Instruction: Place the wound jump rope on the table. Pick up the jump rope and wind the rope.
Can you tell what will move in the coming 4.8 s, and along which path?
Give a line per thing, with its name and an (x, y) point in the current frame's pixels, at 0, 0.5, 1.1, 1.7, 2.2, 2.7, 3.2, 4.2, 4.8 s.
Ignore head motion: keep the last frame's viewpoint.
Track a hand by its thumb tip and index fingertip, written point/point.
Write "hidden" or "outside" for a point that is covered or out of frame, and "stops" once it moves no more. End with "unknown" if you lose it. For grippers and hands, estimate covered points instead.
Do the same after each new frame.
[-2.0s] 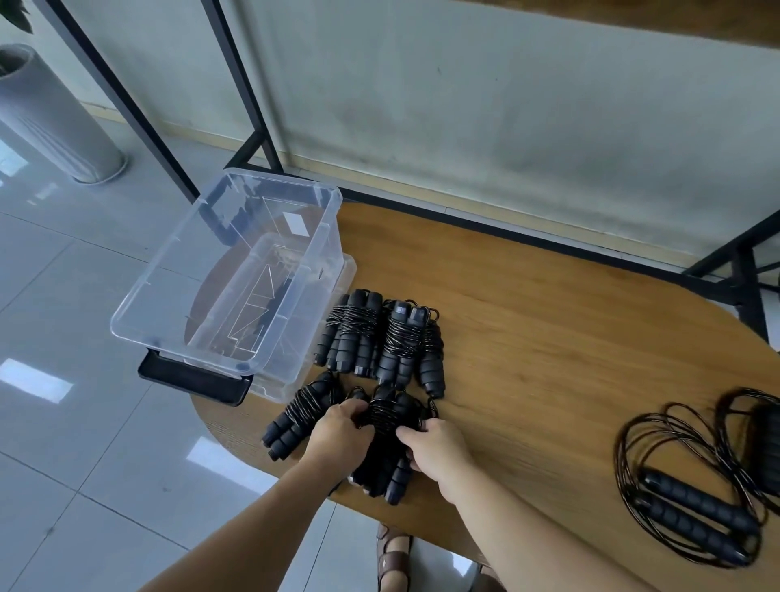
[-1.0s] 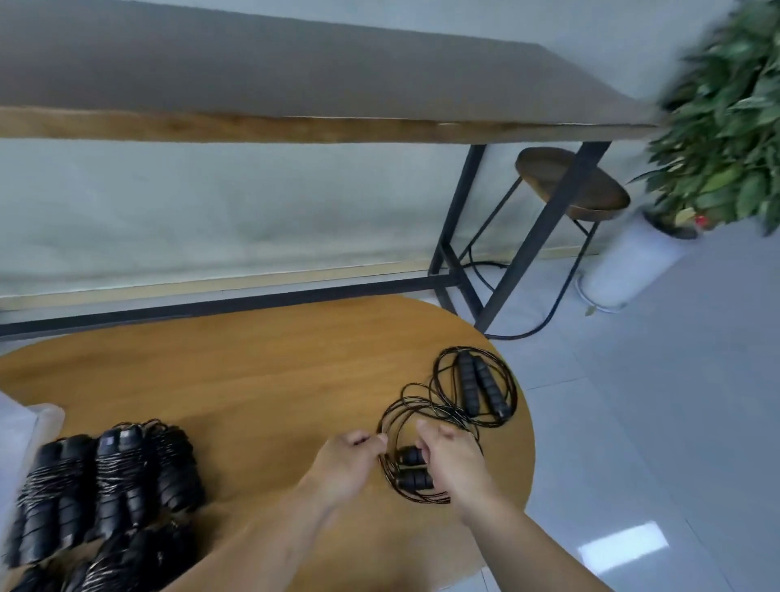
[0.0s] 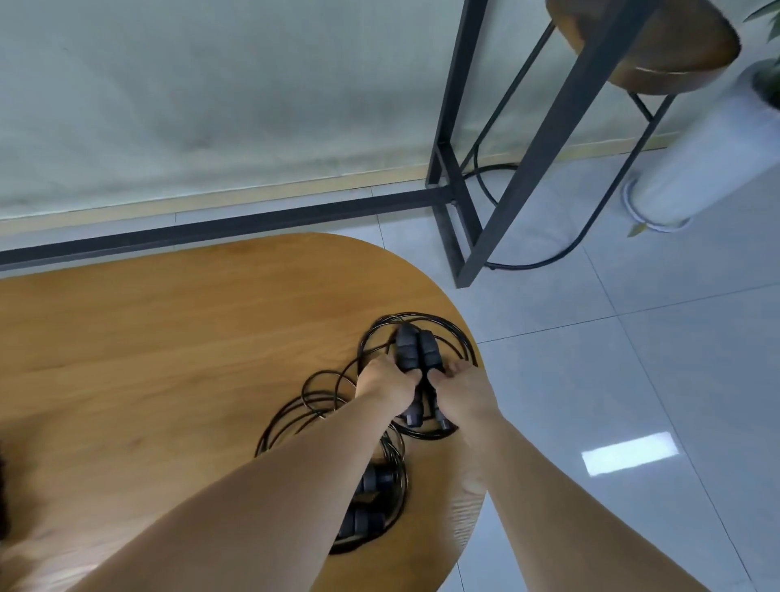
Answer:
black jump rope with foam handles: (420, 373) (389, 370) outside hidden hidden hidden hidden hidden hidden
left hand: (418, 368)/(401, 366) (368, 350)/(385, 370) outside unknown
right hand: (436, 370)/(434, 375) (403, 370)/(397, 373) outside unknown

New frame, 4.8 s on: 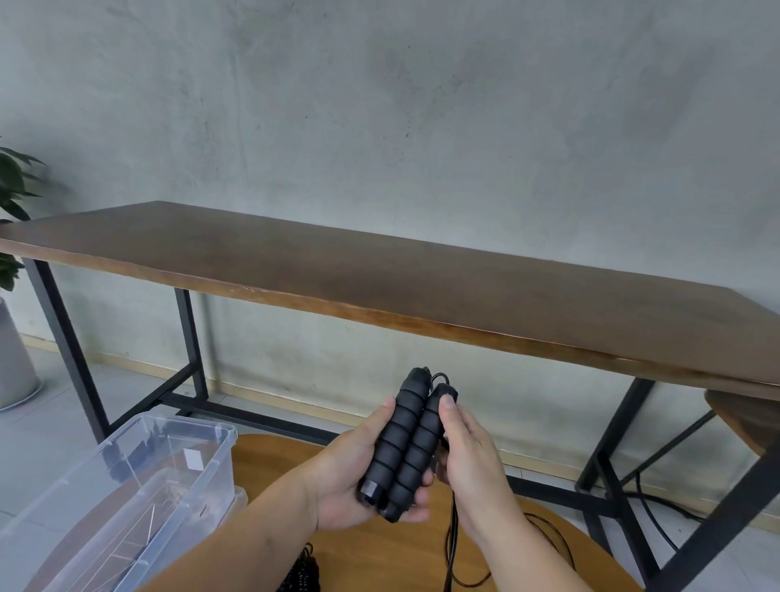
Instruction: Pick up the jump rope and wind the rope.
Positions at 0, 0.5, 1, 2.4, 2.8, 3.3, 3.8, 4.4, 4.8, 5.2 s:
black jump rope with foam handles: (409, 443) (399, 428) (412, 441) (449, 501) (417, 443) (404, 428) (433, 489) (426, 437) (412, 432) (415, 444)
left hand: (399, 393)/(447, 450) (393, 381)/(438, 445) (413, 399)/(442, 444) (458, 540)/(445, 512) (424, 480)/(419, 472) (401, 438)/(395, 434) (414, 476)/(419, 464) (438, 463)/(432, 458) (422, 451)/(409, 432) (428, 466)/(410, 448)
right hand: (444, 390)/(416, 401) (452, 419)/(427, 430) (433, 448)/(422, 476) (441, 442)/(442, 442) (425, 449)/(428, 463) (415, 478)/(435, 509) (419, 464)/(433, 453) (443, 450)/(442, 458) (432, 467)/(432, 494) (455, 464)/(468, 475)

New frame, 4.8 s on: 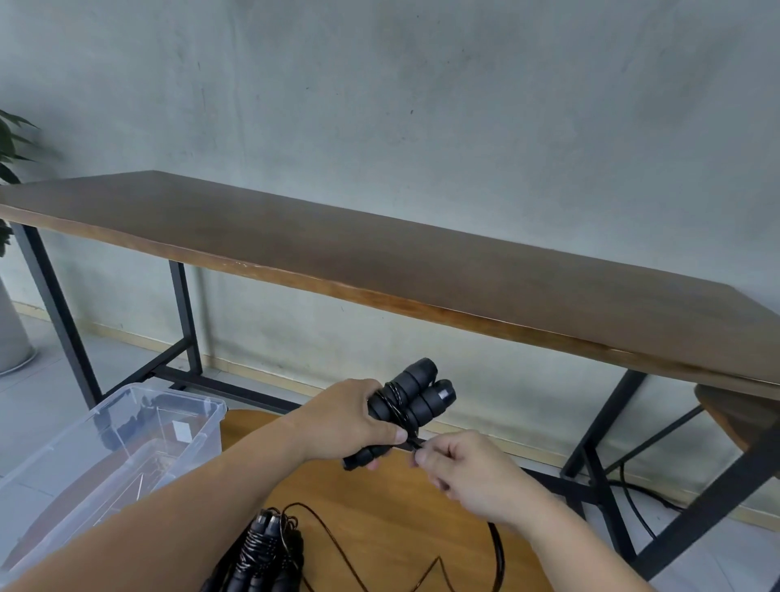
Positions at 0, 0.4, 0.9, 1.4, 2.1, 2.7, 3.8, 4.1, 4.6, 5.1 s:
black jump rope with foam handles: (399, 413) (400, 425) (405, 469) (404, 437) (386, 423) (387, 418) (386, 404) (378, 394) (385, 423) (396, 467)
left hand: (408, 432)/(396, 413) (413, 447)/(395, 428) (410, 502)/(410, 473) (417, 467)/(428, 443) (376, 441)/(378, 400) (357, 417)/(378, 387) (386, 443)/(397, 394) (366, 413)/(373, 375) (354, 419)/(372, 393) (393, 466)/(412, 440)
right hand: (417, 448)/(415, 475) (440, 446)/(453, 458) (412, 451)/(422, 431) (405, 390)/(405, 398) (395, 443)/(388, 466) (423, 426)/(425, 438) (421, 401)/(406, 431) (396, 418)/(397, 451) (398, 451)/(418, 472) (399, 437)/(406, 428)

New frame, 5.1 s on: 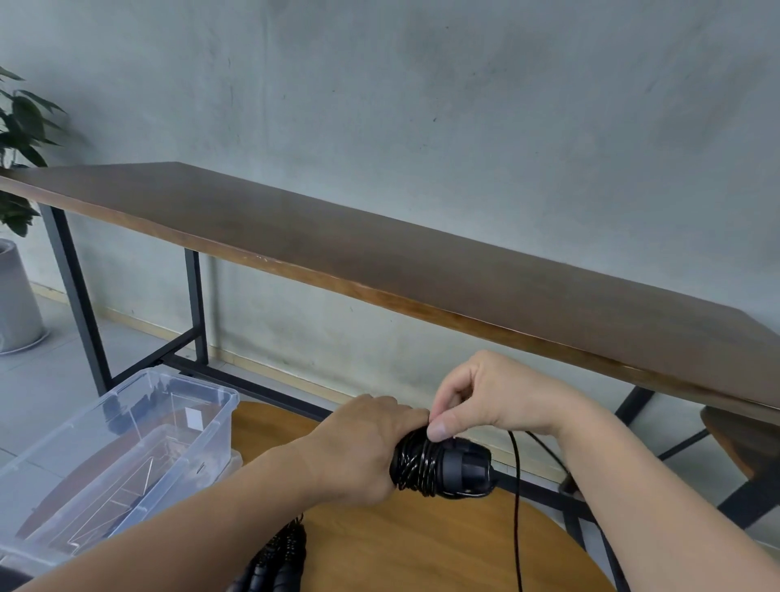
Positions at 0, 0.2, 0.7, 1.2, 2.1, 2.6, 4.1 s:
black jump rope with foam handles: (417, 463) (420, 440) (423, 442) (407, 434) (408, 495) (402, 458) (418, 513)
left hand: (411, 462)/(431, 438) (417, 470)/(437, 430) (449, 468)/(460, 406) (412, 455)/(419, 383) (407, 502)/(432, 468) (408, 501)/(420, 479) (408, 501)/(410, 483)
right hand: (423, 433)/(429, 425) (436, 400)/(435, 406) (456, 427)/(449, 438) (430, 453)/(438, 490) (424, 491)/(432, 476) (432, 423)/(431, 433) (416, 497)/(427, 491)

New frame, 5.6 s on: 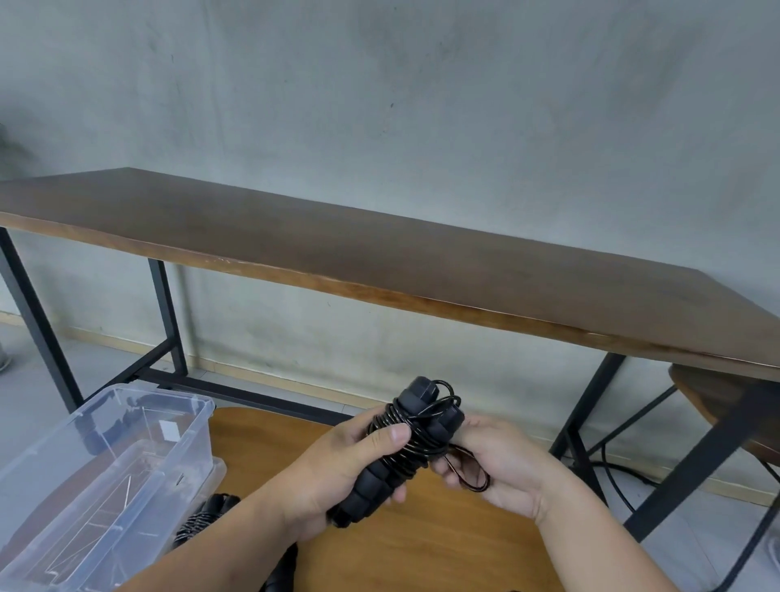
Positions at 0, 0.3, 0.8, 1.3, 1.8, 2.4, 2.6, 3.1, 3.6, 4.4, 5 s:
black jump rope with foam handles: (397, 447) (385, 429) (375, 425) (369, 434) (358, 429) (376, 427) (378, 424) (384, 418) (381, 438) (372, 455) (379, 450)
left hand: (412, 429)/(420, 429) (413, 426)/(395, 406) (413, 426)/(399, 393) (400, 424)/(388, 413) (373, 396)/(394, 415) (392, 404)/(411, 410) (399, 406)/(403, 401) (415, 405)/(407, 378) (415, 435)/(406, 394) (393, 454)/(398, 414) (394, 439)/(404, 409)
right hand: (423, 433)/(418, 442) (430, 419)/(414, 425) (425, 397)/(405, 401) (413, 421)/(414, 396) (408, 422)/(413, 384) (460, 365)/(448, 364) (456, 368)/(448, 363) (425, 393)/(420, 379) (420, 417)/(417, 413) (397, 440)/(401, 439) (413, 433)/(415, 422)

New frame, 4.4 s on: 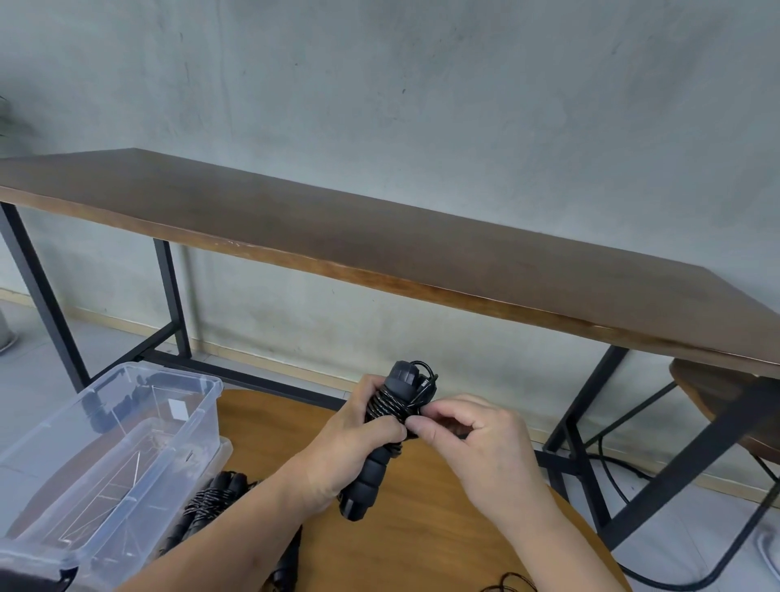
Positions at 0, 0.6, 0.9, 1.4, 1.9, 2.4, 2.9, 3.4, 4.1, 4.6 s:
black jump rope with foam handles: (385, 433) (393, 429) (394, 421) (400, 425) (414, 421) (402, 421) (400, 423) (392, 413) (366, 430) (371, 414)
left hand: (407, 432)/(411, 395) (408, 418)/(416, 391) (407, 406)/(420, 389) (419, 413)/(425, 396) (436, 397)/(425, 386) (430, 388)/(421, 398) (424, 387)/(426, 391) (405, 361)/(438, 385) (385, 383)/(410, 419) (389, 378)/(396, 382)
right hand: (410, 420)/(414, 419) (425, 414)/(428, 403) (438, 401)/(458, 390) (430, 394)/(428, 376) (448, 387)/(451, 381) (436, 412)/(436, 381) (442, 399)/(439, 391) (472, 397)/(453, 401) (461, 418)/(507, 411) (430, 385)/(417, 373)

